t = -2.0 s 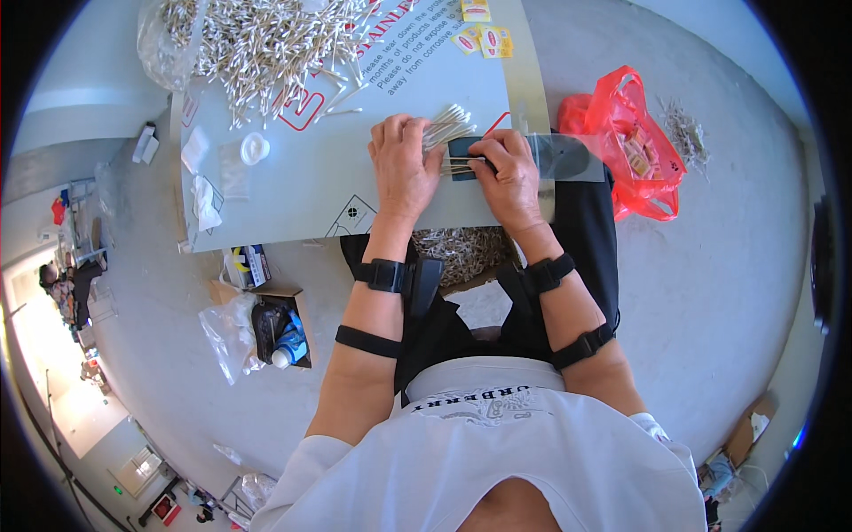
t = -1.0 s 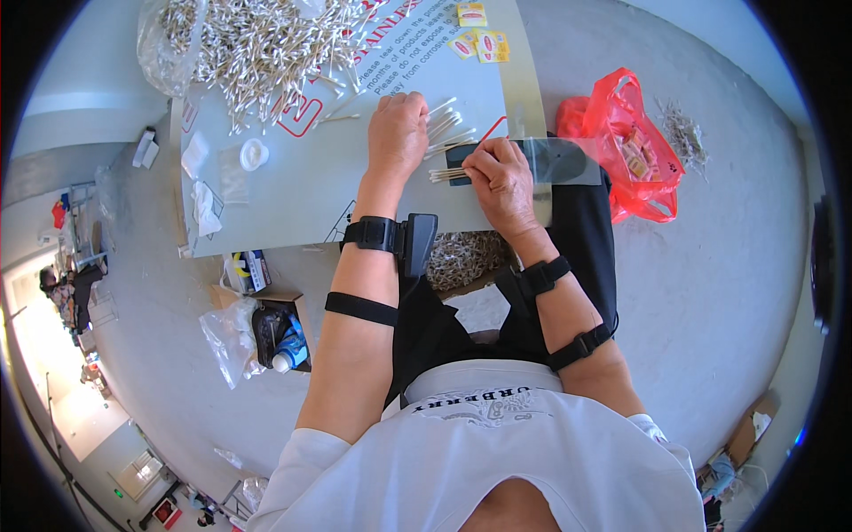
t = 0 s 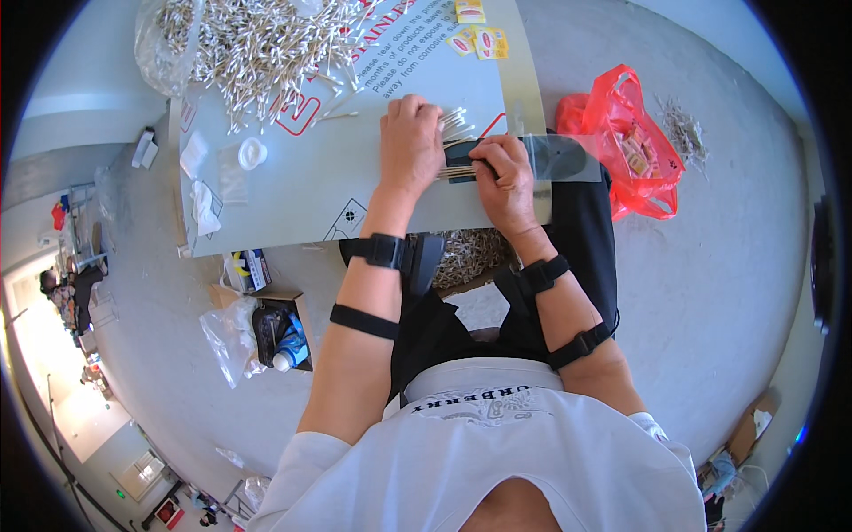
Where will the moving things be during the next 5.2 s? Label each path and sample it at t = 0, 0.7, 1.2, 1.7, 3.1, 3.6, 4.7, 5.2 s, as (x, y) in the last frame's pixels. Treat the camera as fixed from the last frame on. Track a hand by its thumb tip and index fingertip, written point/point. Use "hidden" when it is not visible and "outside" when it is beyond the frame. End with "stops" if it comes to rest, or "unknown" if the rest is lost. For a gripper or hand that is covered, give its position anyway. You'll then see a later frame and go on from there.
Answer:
bunch of cotton swabs: (455, 144) (462, 153) (462, 157) (460, 156) (464, 161) (467, 160) (475, 157) (482, 157)
left hand: (438, 128)/(438, 119) (429, 143)/(399, 115) (430, 152)/(432, 140) (423, 135)/(425, 130) (429, 146)/(437, 141) (457, 186)/(457, 172) (448, 128)/(429, 101) (501, 190)/(473, 131)
right hand: (477, 165)/(475, 160) (491, 108)/(483, 91) (487, 142)/(489, 123) (500, 137)/(492, 124) (473, 137)/(476, 130) (497, 137)/(497, 130) (509, 125)/(496, 105) (517, 129)/(509, 115)

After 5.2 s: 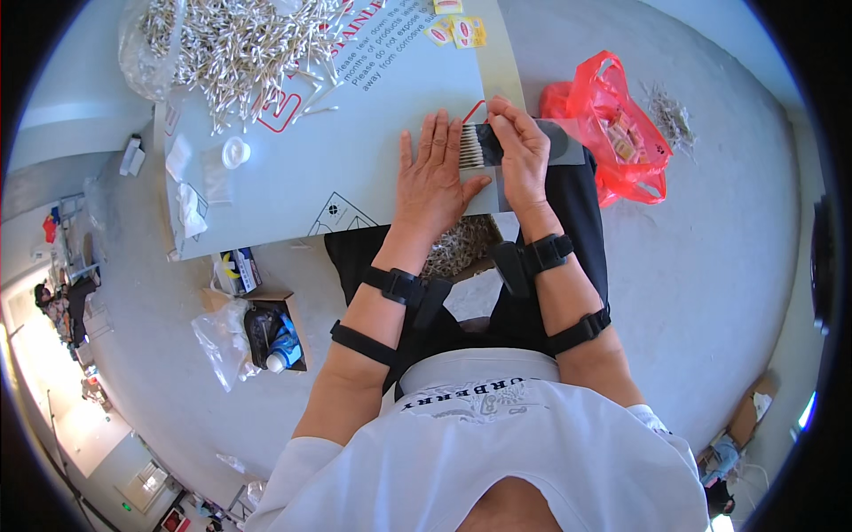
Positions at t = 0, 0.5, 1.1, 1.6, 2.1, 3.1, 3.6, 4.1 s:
bunch of cotton swabs: (465, 145) (469, 144) (461, 142) (471, 143) (468, 142) (470, 141) (472, 140) (487, 135)
left hand: (484, 177)/(454, 120) (483, 167)/(461, 113) (446, 132)/(416, 92) (451, 124)/(434, 90) (482, 172)/(452, 120) unknown
right hand: (498, 116)/(490, 102) (494, 111)/(480, 97) (512, 115)/(498, 97) (504, 118)/(493, 100) (493, 188)/(493, 180) (510, 146)/(512, 146) (516, 140)/(521, 132) (515, 139)/(519, 141)

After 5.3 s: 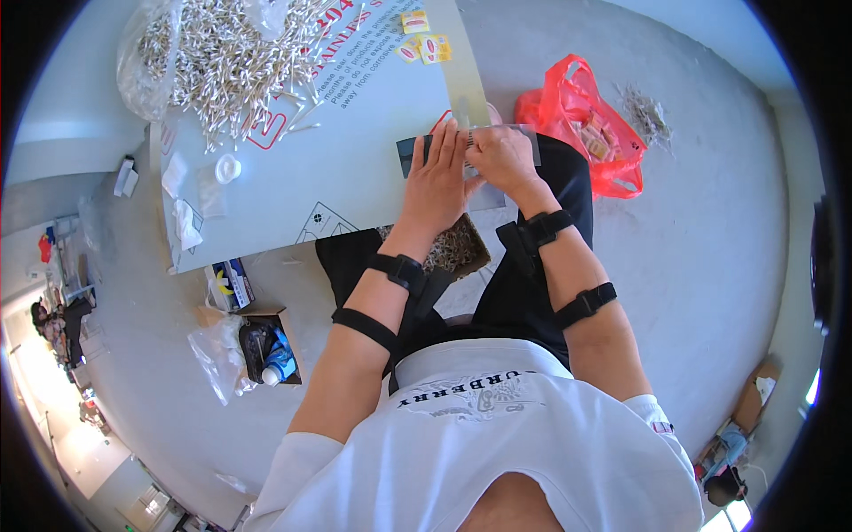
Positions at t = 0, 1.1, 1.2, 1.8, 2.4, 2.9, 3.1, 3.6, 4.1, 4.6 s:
bunch of cotton swabs: (467, 140) (480, 145) (483, 144) (485, 148) (488, 148) (479, 148) stops
clear plastic pouch: (513, 144) (498, 144) stops
left hand: (478, 176)/(461, 127) (468, 135)/(442, 106) (483, 142)/(455, 108) unknown
right hand: (473, 147)/(476, 147) (497, 126)/(492, 133) (493, 135)/(492, 142) (495, 144)/(496, 142) (498, 137)/(496, 137) (496, 137)/(497, 136) (493, 138)/(496, 137) (497, 132)/(495, 135) (509, 129)/(501, 137) (514, 131)/(502, 141)

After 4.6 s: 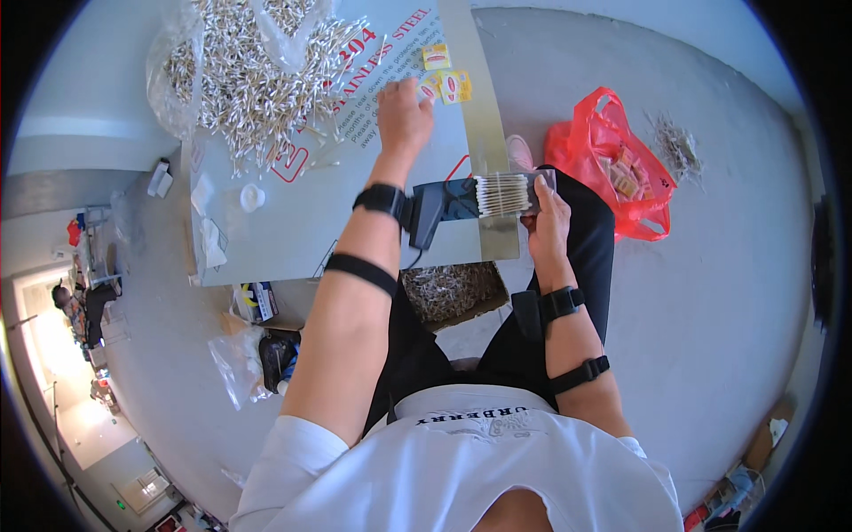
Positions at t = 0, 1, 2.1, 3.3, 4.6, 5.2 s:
yellow paper label: (427, 92) (477, 192) (513, 195) stops
bunch of cotton swabs: hidden hidden hidden (408, 196) (395, 194) (390, 190)
left hand: (432, 98)/(417, 79) (464, 182)/(464, 192) (496, 187)/(484, 192) (357, 125)/(344, 126) (343, 140)/(340, 139) (372, 162)/(365, 164)
right hand: (540, 177)/(528, 186) (521, 179)/(520, 181) (526, 182)/(525, 180) (417, 203)/(417, 190) (403, 207)/(404, 174) (402, 206)/(403, 173)

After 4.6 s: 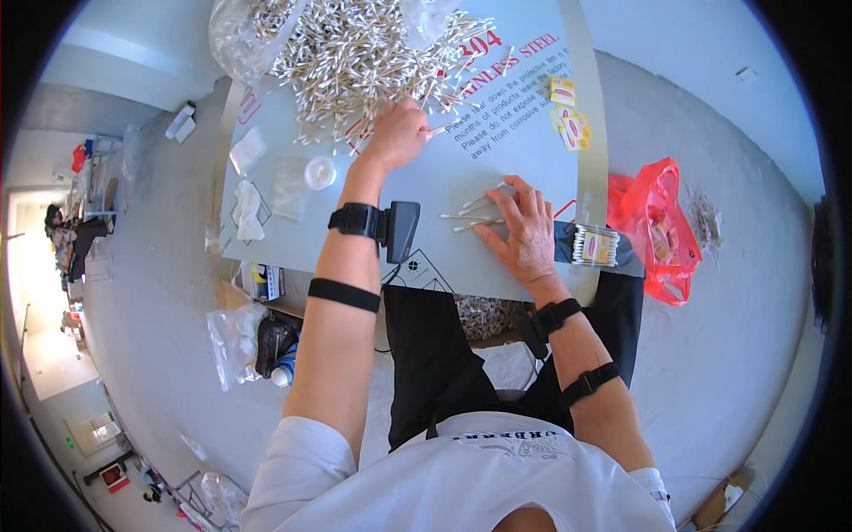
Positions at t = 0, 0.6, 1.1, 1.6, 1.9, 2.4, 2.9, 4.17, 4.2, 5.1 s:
bunch of cotton swabs: (478, 213) (474, 208) (478, 204) (473, 202) (474, 203) (476, 201) (474, 200) (476, 199) (475, 200) (499, 196)
left hand: (423, 137)/(420, 135) (451, 170)/(444, 170) (430, 108)/(411, 110) (418, 125)/(411, 129) (427, 132)/(424, 134) (459, 175)/(460, 173) (412, 101)/(427, 97) (448, 142)/(445, 136) (448, 145)/(447, 139) (486, 192)/(485, 184)
right hand: (483, 229)/(493, 195) (482, 228)/(492, 193) (484, 226)/(494, 196) (485, 225)/(494, 196) (485, 225)/(494, 197) (488, 225)/(495, 196) (486, 223)/(497, 186) (487, 226)/(499, 192) (487, 226)/(499, 192) (501, 214)/(513, 187)

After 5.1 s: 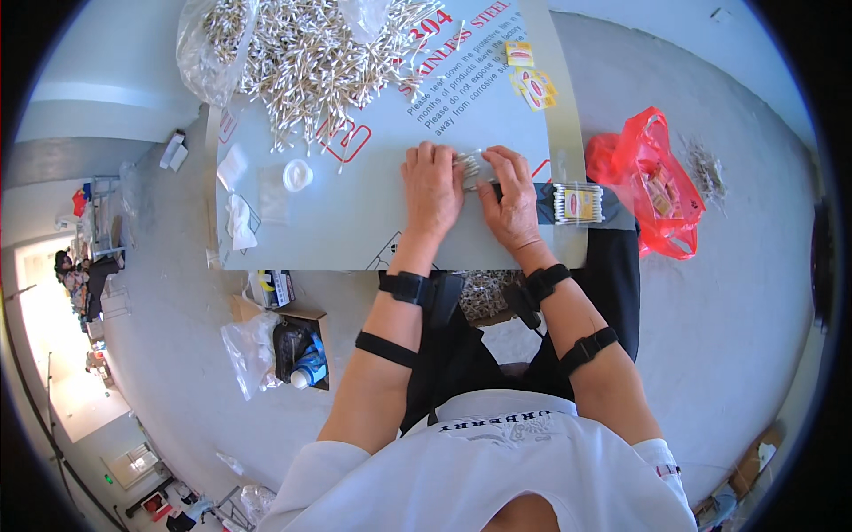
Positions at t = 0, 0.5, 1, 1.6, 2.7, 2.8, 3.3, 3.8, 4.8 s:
bunch of cotton swabs: (473, 169) (474, 198) (503, 194) (502, 194) (498, 187) (497, 187) (506, 191) stops
left hand: (460, 167)/(457, 159) (434, 180)/(420, 159) (516, 204)/(484, 161) (494, 186)/(470, 147) (495, 206)/(468, 158) (485, 190)/(467, 152) (488, 194)/(490, 189) (484, 172)/(489, 170) (502, 219)/(483, 160)
right hand: (477, 186)/(483, 157) (527, 169)/(518, 152) (552, 176)/(538, 157) (543, 181)/(530, 162) (549, 174)/(533, 157) (544, 170)/(530, 154) (546, 175)/(535, 159) (549, 178)/(536, 162) (554, 171)/(537, 154)

